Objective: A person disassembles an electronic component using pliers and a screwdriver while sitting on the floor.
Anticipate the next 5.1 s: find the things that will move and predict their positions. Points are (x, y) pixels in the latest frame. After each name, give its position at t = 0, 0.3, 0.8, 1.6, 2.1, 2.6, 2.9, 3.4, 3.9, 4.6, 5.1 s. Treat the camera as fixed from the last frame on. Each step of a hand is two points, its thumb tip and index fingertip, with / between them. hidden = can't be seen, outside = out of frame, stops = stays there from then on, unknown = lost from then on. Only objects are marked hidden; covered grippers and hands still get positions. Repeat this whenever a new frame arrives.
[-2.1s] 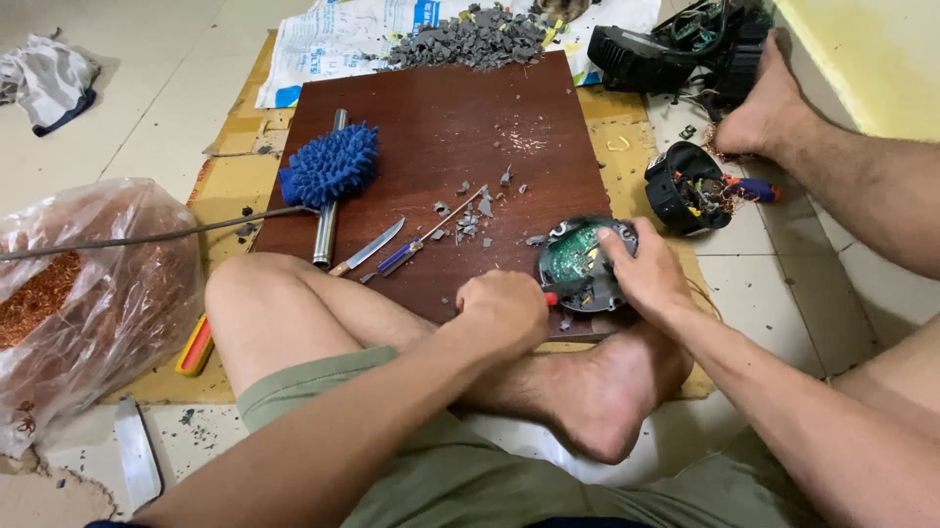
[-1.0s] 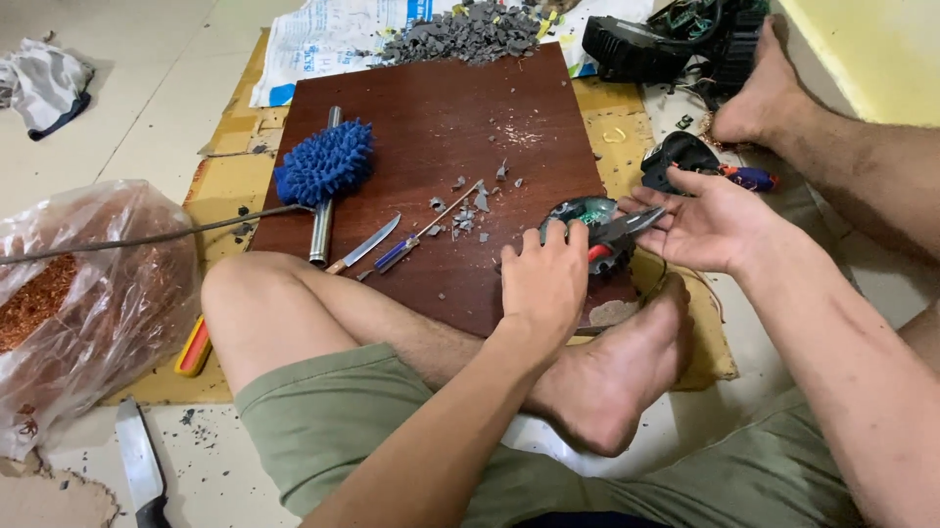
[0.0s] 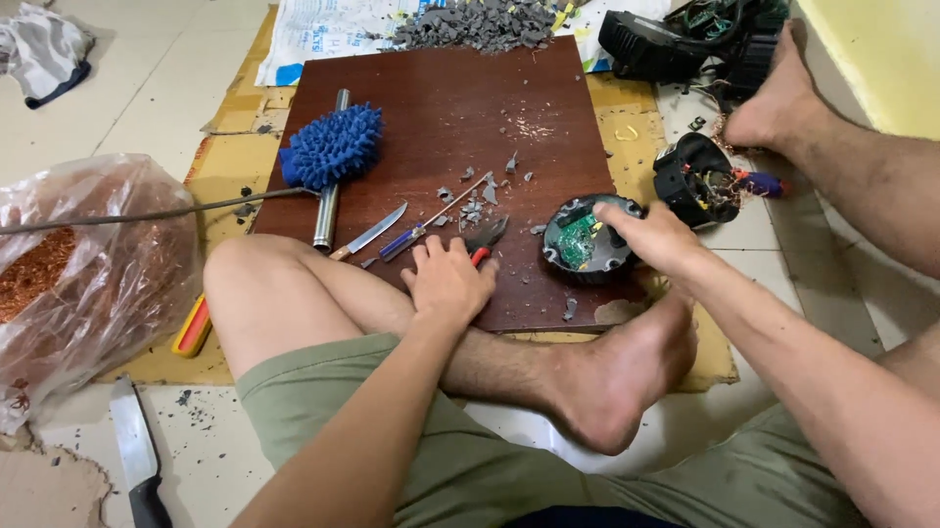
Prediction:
round motor housing with green circuit board: (593, 239) (591, 256) (629, 226) (626, 234) (612, 243) (626, 232) (607, 235) (616, 235) (610, 237) (608, 236) (621, 233)
blue-handled screwdriver: (425, 227) (429, 222) (526, 313) (542, 312) (551, 308) (562, 306) (560, 294) (571, 276) (573, 298) (542, 300) (562, 311)
left hand: (493, 265)/(460, 254) (428, 239)/(406, 223) (526, 317)/(515, 321) (539, 317)/(544, 317) (543, 318)/(540, 333) (560, 328)/(561, 321) (558, 323)/(562, 323) (579, 285)/(583, 285) (566, 335)/(566, 307) (540, 307)/(547, 302) (556, 330)/(571, 316)
right hand: (595, 214)/(644, 215) (601, 245)/(625, 229) (625, 216)/(659, 204) (640, 227)/(656, 200) (629, 235)/(638, 210) (632, 215)/(664, 217) (604, 223)/(636, 194) (625, 218)/(658, 203) (613, 220)/(641, 202) (609, 224)/(639, 187) (608, 220)/(654, 202)

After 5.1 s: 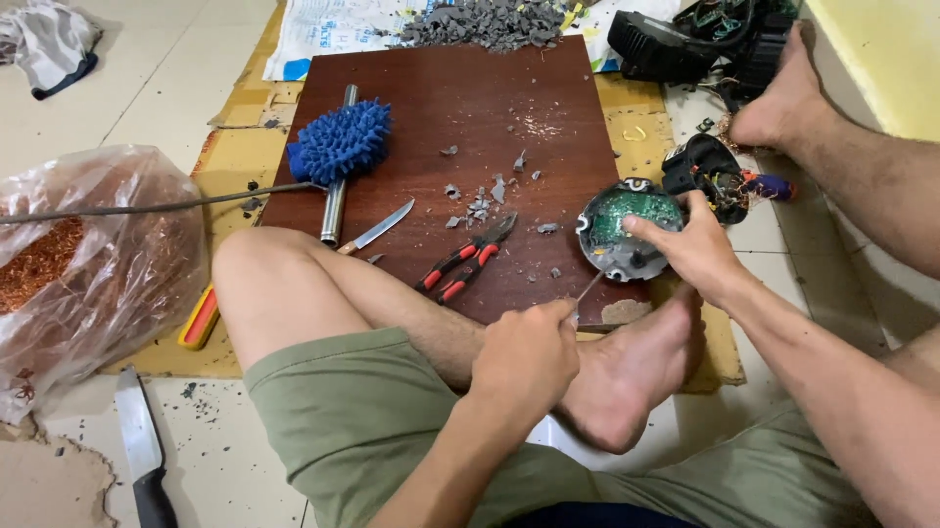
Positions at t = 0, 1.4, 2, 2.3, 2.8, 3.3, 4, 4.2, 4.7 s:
round motor housing with green circuit board: (630, 230) (640, 248) (638, 246) (644, 244) (634, 253) (623, 256) (620, 256) (620, 252) (613, 256)
blue-handled screwdriver: (571, 307) (584, 314) (609, 299) (614, 317) (577, 311) (585, 302) (564, 304) (561, 316) (553, 325)
left hand: (565, 326)/(579, 313) (573, 318)/(590, 307) (617, 322)/(611, 315) (613, 335)/(618, 314) (568, 312)/(583, 302) (588, 314)/(592, 312) (552, 316)/(570, 305) (547, 332)/(560, 320) (537, 336)/(556, 325)
right hand: (617, 217)/(663, 200) (643, 187)/(660, 205) (641, 187)/(659, 204) (650, 187)/(678, 226) (636, 195)/(662, 210) (617, 200)/(642, 212) (617, 205)/(646, 212) (612, 206)/(645, 205) (601, 215)/(634, 209)

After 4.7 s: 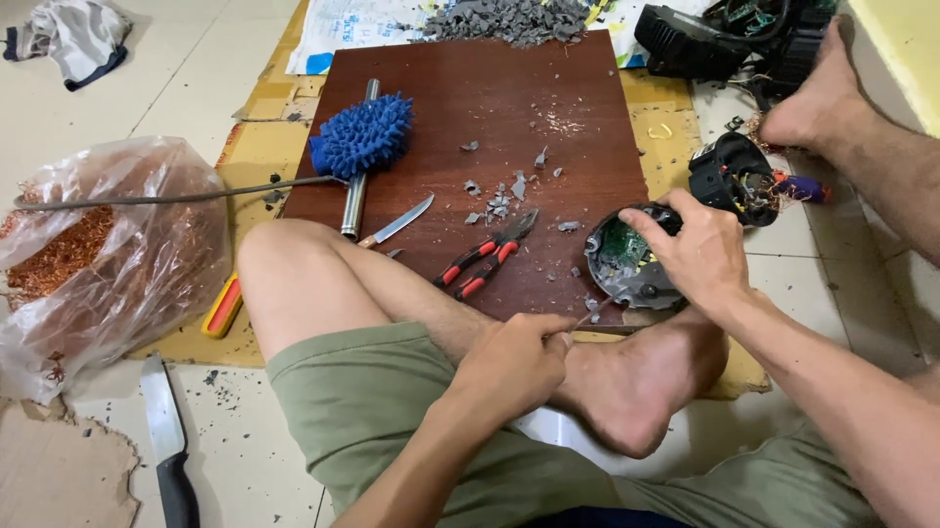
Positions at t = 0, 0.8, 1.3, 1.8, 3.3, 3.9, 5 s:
round motor housing with green circuit board: (636, 257) (645, 258) (648, 246) (655, 240) (654, 251) (655, 260) (650, 260)
blue-handled screwdriver: (574, 326) (606, 299) (618, 306) (632, 304) (603, 305) (597, 313) (588, 309)
left hand: (558, 336)/(577, 325) (605, 317)/(605, 317) (616, 321)/(617, 312) (632, 338)/(632, 309) (598, 329)/(608, 313) (587, 327)/(599, 316) (579, 313)/(590, 307)
right hand: (625, 215)/(660, 209) (636, 205)/(666, 221) (636, 189)/(680, 217) (659, 182)/(692, 223) (649, 196)/(676, 213) (653, 204)/(671, 221) (648, 207)/(671, 220)

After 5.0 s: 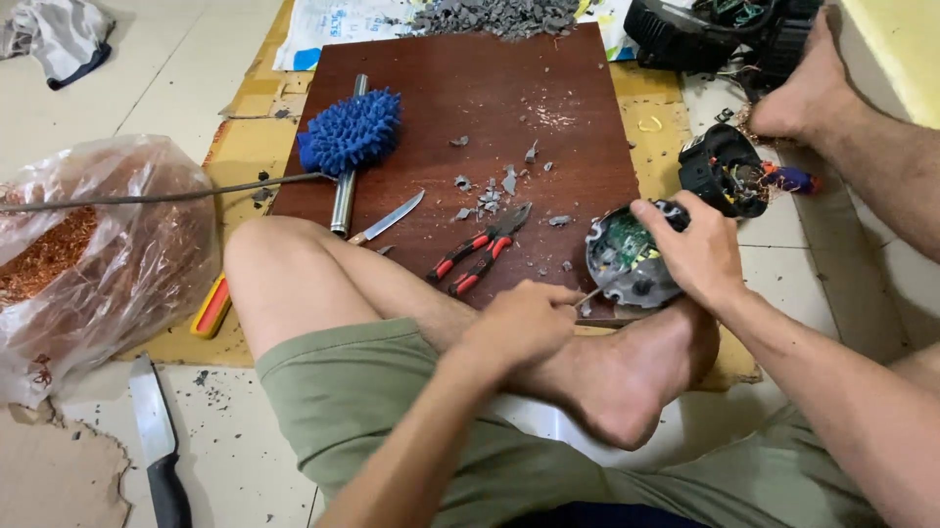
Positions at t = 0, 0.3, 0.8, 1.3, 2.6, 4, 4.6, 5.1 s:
blue-handled screwdriver: (576, 305) (577, 293) (592, 315) (583, 314) (585, 298) (580, 315) (584, 296) (575, 303)
left hand: (566, 309)/(578, 303) (570, 315)/(563, 310) (596, 335)/(601, 312) (559, 329)/(577, 319) (585, 313)/(586, 296) (574, 347)/(573, 322) (564, 335)/(569, 327) (567, 322)/(570, 307)
right hand: (635, 202)/(658, 215) (611, 209)/(635, 220) (647, 190)/(678, 217) (632, 199)/(666, 213) (642, 204)/(675, 205) (622, 206)/(669, 182) (617, 214)/(654, 211) (635, 210)/(672, 216)

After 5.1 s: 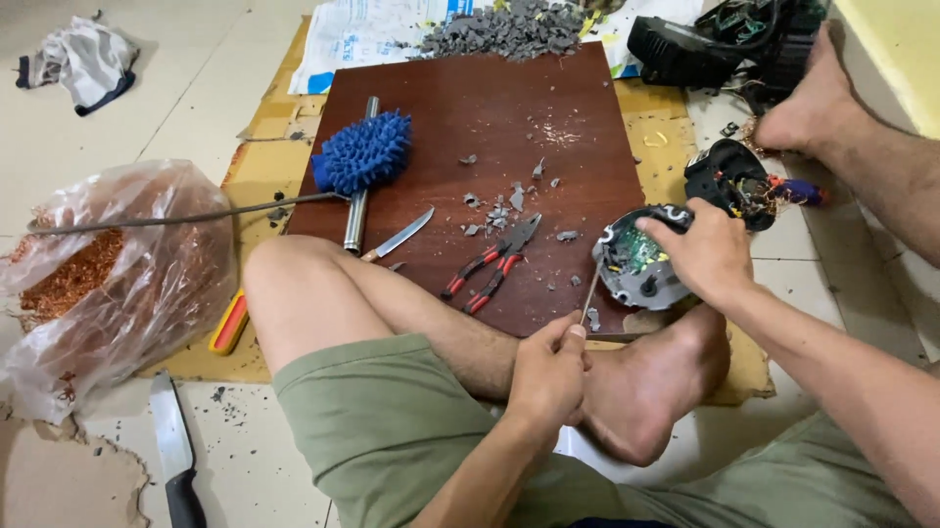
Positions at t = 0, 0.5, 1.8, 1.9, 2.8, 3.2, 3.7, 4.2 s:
round motor housing with green circuit board: (646, 258) (638, 262) (645, 265) (644, 264) (663, 251) (672, 254) (673, 257) (664, 251)
blue-handled screwdriver: (583, 315) (600, 301) (567, 322) (571, 318) (618, 316) (626, 306) (532, 266) (553, 247)
left hand: (576, 334)/(579, 319) (577, 317)/(571, 310) (555, 323)/(573, 320) (567, 350)/(584, 331) (619, 341)/(624, 309) (619, 327)/(624, 302) (515, 292)/(511, 276) (510, 292)/(516, 262)
right hand: (643, 222)/(679, 227) (629, 232)/(671, 228) (632, 232)/(672, 228) (631, 230)/(671, 229) (661, 213)/(709, 197) (684, 220)/(714, 223) (649, 222)/(672, 190) (640, 235)/(641, 228)

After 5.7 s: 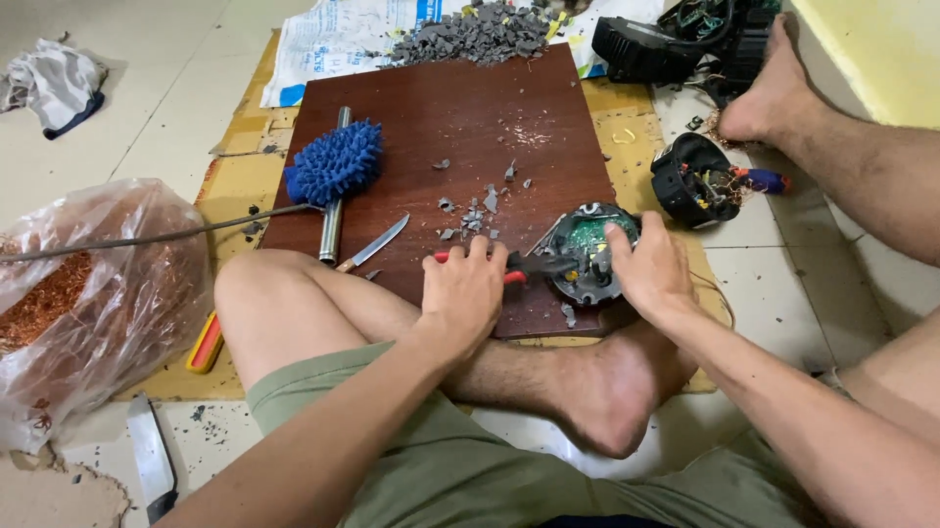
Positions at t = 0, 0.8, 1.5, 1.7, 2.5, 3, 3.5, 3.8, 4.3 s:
round motor housing with green circuit board: (595, 254) (588, 254) (592, 247) (591, 246) (585, 236) stops
red and black pliers: (507, 270) (544, 300) (567, 329) (573, 328) (542, 320) (541, 319) (464, 269) (436, 239) (444, 246)
blue-handled screwdriver: (532, 248) (532, 248) (532, 248) (532, 248) (532, 248) (532, 248) (532, 248) (532, 248) (481, 281)
left hand: (489, 278)/(494, 253) (525, 304)/(514, 309) (589, 300)/(605, 319) (588, 299)/(607, 313) (569, 326)/(565, 338) (567, 344)/(565, 352) (486, 264)/(486, 283) (456, 252)/(425, 245) (484, 311)/(476, 295)
right hand: (613, 227)/(633, 225) (611, 220)/(620, 226) (619, 206)/(630, 206) (606, 207)/(620, 205) (606, 199)/(625, 207) (595, 257)/(578, 251) (707, 146)/(710, 133) (634, 179)/(640, 203) (697, 180)/(674, 190)

